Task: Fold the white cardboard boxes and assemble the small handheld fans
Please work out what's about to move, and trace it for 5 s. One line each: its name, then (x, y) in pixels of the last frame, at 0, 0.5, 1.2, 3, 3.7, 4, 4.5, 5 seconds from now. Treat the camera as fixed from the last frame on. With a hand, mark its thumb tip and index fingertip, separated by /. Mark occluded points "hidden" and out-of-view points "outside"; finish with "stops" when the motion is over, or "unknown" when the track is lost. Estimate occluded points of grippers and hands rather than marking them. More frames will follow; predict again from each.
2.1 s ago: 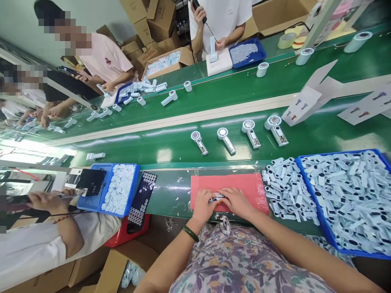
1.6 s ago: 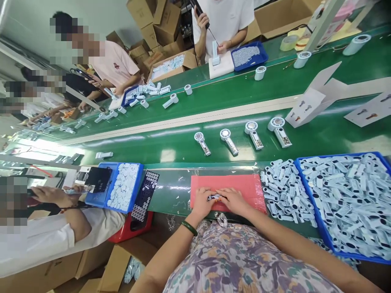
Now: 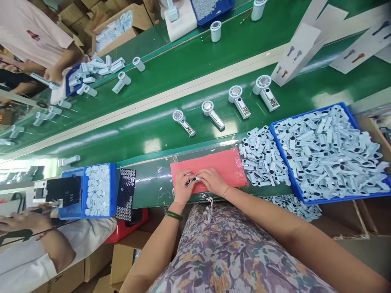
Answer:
light blue handheld fan: (192, 180) (197, 184) (195, 178) (171, 132) stops
light blue handheld fan: (69, 161) (69, 161) (69, 161) (100, 151) (190, 174) (188, 172) (184, 175) (190, 179)
light blue fan handle cover: hidden hidden hidden hidden (218, 170) (199, 174) (191, 174) (194, 178)
left hand: (195, 180)/(195, 177) (196, 188)/(197, 181) (187, 181)/(191, 174) (109, 153)/(112, 148) (191, 176)/(193, 170) (191, 176)/(190, 169) (189, 173)/(191, 172) (190, 179)/(192, 175)
right hand: (200, 178)/(196, 179) (202, 185)/(196, 179) (230, 170)/(227, 165) unknown

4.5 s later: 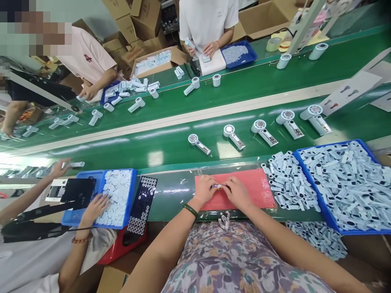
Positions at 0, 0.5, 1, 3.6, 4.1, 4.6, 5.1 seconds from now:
light blue handheld fan: (213, 186) (218, 191) (219, 191) hidden (194, 144) stops
light blue handheld fan: hidden (76, 165) (76, 165) (86, 152) (162, 161) (226, 194) (230, 199)
light blue fan handle cover: hidden hidden hidden hidden hidden (246, 188) (234, 191)
left hand: (218, 186)/(219, 185) (217, 192)/(219, 188) (216, 191)/(219, 186) (103, 159)/(106, 156) (195, 176)/(195, 167) (233, 196)/(231, 189) (226, 200)/(224, 190)

